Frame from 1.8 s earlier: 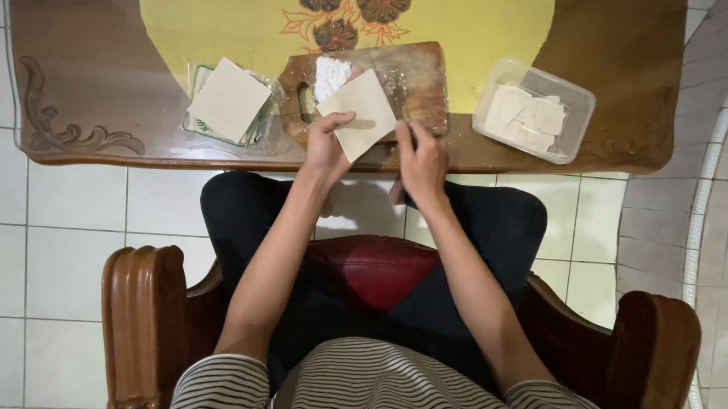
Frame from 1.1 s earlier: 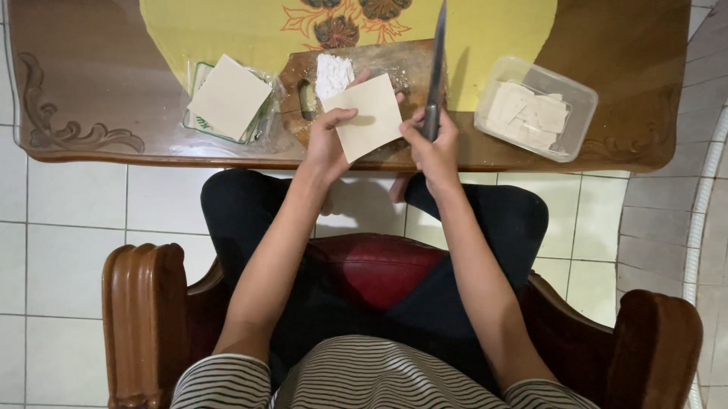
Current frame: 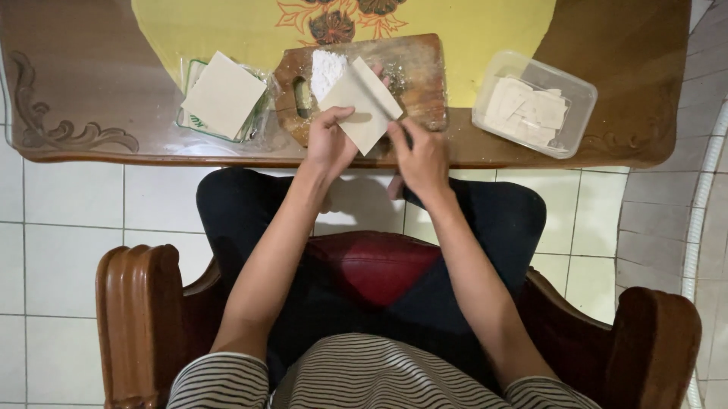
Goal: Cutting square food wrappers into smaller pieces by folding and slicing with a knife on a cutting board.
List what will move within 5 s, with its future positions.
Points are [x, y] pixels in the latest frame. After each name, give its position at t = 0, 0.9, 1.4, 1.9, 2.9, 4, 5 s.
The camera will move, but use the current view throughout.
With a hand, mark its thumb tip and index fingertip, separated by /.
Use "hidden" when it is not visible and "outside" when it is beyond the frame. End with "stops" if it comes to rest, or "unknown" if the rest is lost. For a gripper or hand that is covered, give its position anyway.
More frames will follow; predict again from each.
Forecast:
square cream food wrapper: [361, 106] [362, 109] [407, 80] [357, 99] [345, 93] [354, 103] [367, 104]
black-handled knife: [383, 107] [412, 77] [421, 97] [391, 95] [363, 111] [393, 91] [443, 73]
left hand: [357, 109]/[370, 67] [354, 108]/[359, 62] [352, 94]/[375, 85] [351, 121]/[357, 83] [350, 112]/[355, 73] [352, 113]/[361, 75] [352, 89]/[374, 67]
right hand: [390, 125]/[393, 137] [417, 109]/[411, 132] [395, 109]/[414, 114] [408, 128]/[392, 146] [373, 133]/[378, 141] [402, 112]/[401, 126] [399, 120]/[421, 118]

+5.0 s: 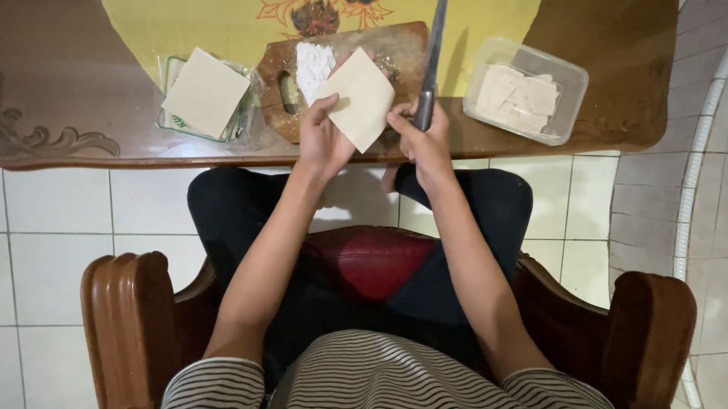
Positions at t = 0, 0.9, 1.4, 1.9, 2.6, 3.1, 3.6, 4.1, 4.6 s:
square cream food wrapper: [356, 99] [366, 106] [337, 78] [335, 79] [337, 82] [342, 81] stops
black-handled knife: [432, 64] [447, 61] [364, 97] [349, 101] [376, 87] [365, 89] [373, 82] [380, 75] [381, 76]
left hand: [339, 84]/[361, 60] [351, 102]/[381, 95] [318, 76]/[345, 67] [314, 75]/[345, 67] [318, 78]/[351, 70] [320, 78]/[353, 69] stops
right hand: [389, 114]/[411, 111] [402, 103]/[428, 101] [384, 123]/[383, 129] [368, 128]/[374, 138] [383, 109]/[384, 114] [380, 112]/[384, 121] [387, 106]/[390, 123] [395, 99]/[395, 114] [391, 101]/[394, 112]

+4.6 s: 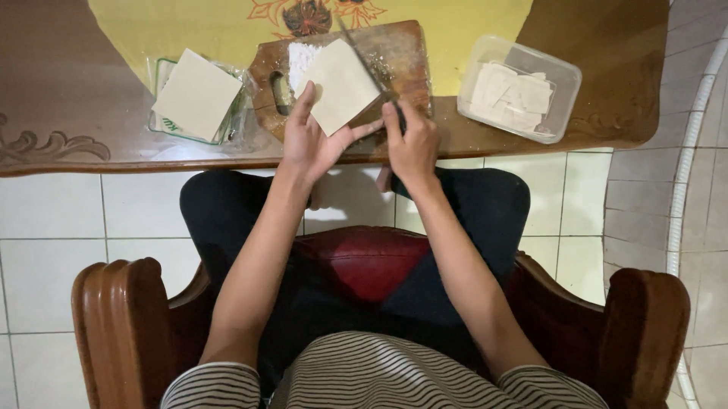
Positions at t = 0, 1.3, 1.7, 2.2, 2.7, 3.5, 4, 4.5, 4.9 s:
square cream food wrapper: [338, 86] [338, 89] [335, 89] [334, 91] [338, 102] [352, 101] [351, 107] [351, 109] [349, 103]
black-handled knife: [374, 77] [368, 93] [409, 75] [357, 104] [387, 89] [368, 90] [390, 82] [386, 92] [366, 106]
left hand: [312, 81]/[350, 68] [315, 82]/[351, 77] [308, 84]/[335, 74] [319, 97]/[333, 77] [324, 91]/[342, 71] [337, 95]/[357, 80] [335, 91]/[361, 82] [340, 99]/[362, 74] [332, 99]/[349, 84]
right hand: [384, 103]/[388, 114] [378, 110]/[379, 117] [403, 98]/[393, 99] [372, 127]/[369, 135] [388, 108]/[385, 121] [383, 111]/[388, 126] [397, 103]/[393, 119] [386, 111]/[384, 131] [374, 119]/[378, 133]

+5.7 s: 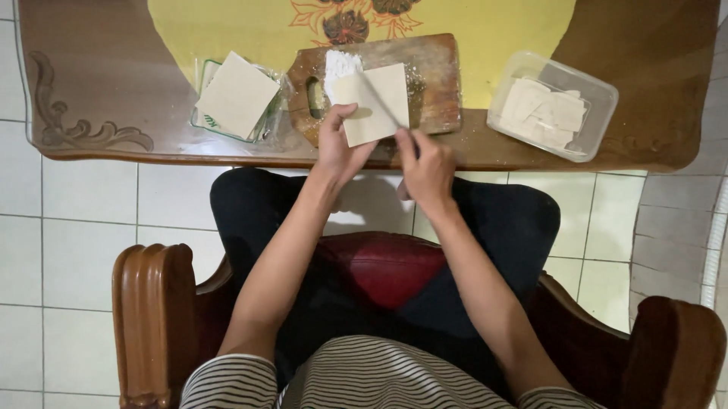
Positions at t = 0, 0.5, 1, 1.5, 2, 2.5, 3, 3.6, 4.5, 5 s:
square cream food wrapper: [373, 105] [373, 105] [374, 107] [374, 106] [372, 109] [374, 106] [376, 109] [375, 106] [381, 106] [358, 91]
black-handled knife: [388, 112] [418, 94] [390, 106] [422, 93] [380, 115] [419, 94] [410, 94] [446, 75] [467, 72] [376, 113]
left hand: [356, 108]/[370, 91] [356, 106]/[373, 89] [360, 104]/[378, 83] [358, 106]/[374, 87] [358, 97]/[380, 74] [358, 106]/[377, 90] [364, 107]/[379, 66] [356, 99]/[373, 71] [374, 89]/[389, 90] [330, 81]/[379, 61]
right hand: [393, 132]/[403, 151] [420, 114]/[421, 135] [397, 128]/[406, 147] [423, 112]/[423, 134] [391, 135]/[398, 151] [413, 114]/[415, 134] [417, 117]/[422, 139] [408, 123]/[423, 132] [449, 105]/[449, 128] [387, 137]/[388, 130]

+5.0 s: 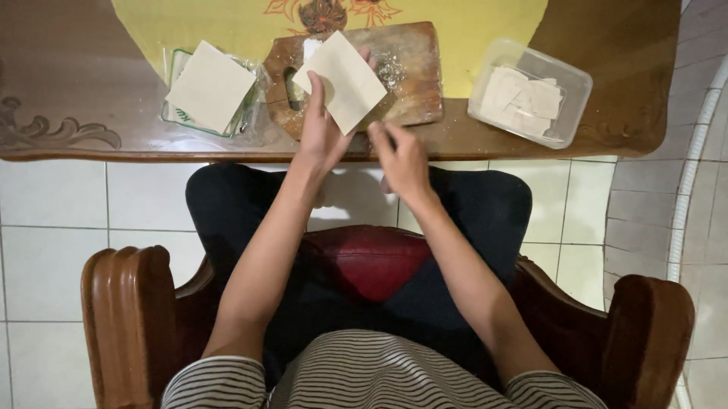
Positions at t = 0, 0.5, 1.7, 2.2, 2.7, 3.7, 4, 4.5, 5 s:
square cream food wrapper: [340, 82] [341, 84] [343, 85] [360, 93] [370, 84] [346, 81] [345, 88] [347, 85] [350, 84]
black-handled knife: [359, 105] [377, 90] [363, 99] [427, 56] [386, 68] [380, 96] [367, 103] [381, 94] [359, 106]
left hand: [311, 71]/[361, 51] [314, 75]/[360, 55] [316, 58]/[365, 53] [341, 75]/[374, 74] [355, 74]/[390, 79] [359, 92]/[359, 59] [358, 103]/[361, 50] [357, 98]/[366, 46] [355, 100]/[362, 64]
right hand: [371, 128]/[371, 122] [384, 112]/[380, 128] [364, 122]/[373, 136] [392, 105]/[397, 101] [372, 104]/[384, 109] [393, 120]/[389, 134] [388, 124]/[385, 137] [394, 127]/[388, 144] [372, 134]/[373, 142]

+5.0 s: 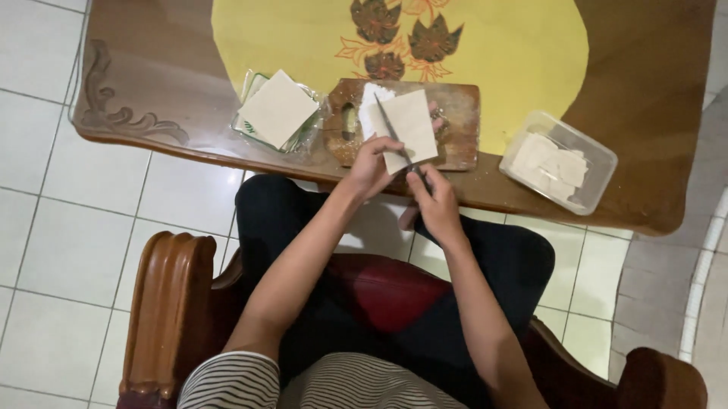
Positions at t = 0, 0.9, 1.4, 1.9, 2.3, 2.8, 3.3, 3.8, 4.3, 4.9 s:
square cream food wrapper: [403, 128] [400, 129] [397, 126] [397, 131] [389, 121] [382, 121] [405, 130] [427, 150] [385, 117] [390, 118]
black-handled knife: [403, 148] [417, 145] [414, 138] [400, 147] [402, 142] [440, 131] [493, 109] [515, 117] [399, 143] [397, 141]
left hand: [405, 142]/[416, 114] [403, 142]/[421, 99] [403, 136]/[414, 110] [396, 147]/[406, 133] [396, 129]/[408, 108] [385, 132]/[393, 116] [397, 126]/[424, 101] [421, 163]/[433, 149] [377, 149]/[380, 135] [395, 141]/[398, 132]
right hand: [411, 174]/[409, 181] [422, 164]/[415, 173] [421, 161]/[416, 168] [408, 167]/[407, 172] [411, 166]/[407, 171] [432, 155]/[419, 166] [446, 141]/[457, 146] [464, 138]/[481, 139] [415, 167]/[405, 176] [404, 167]/[406, 170]

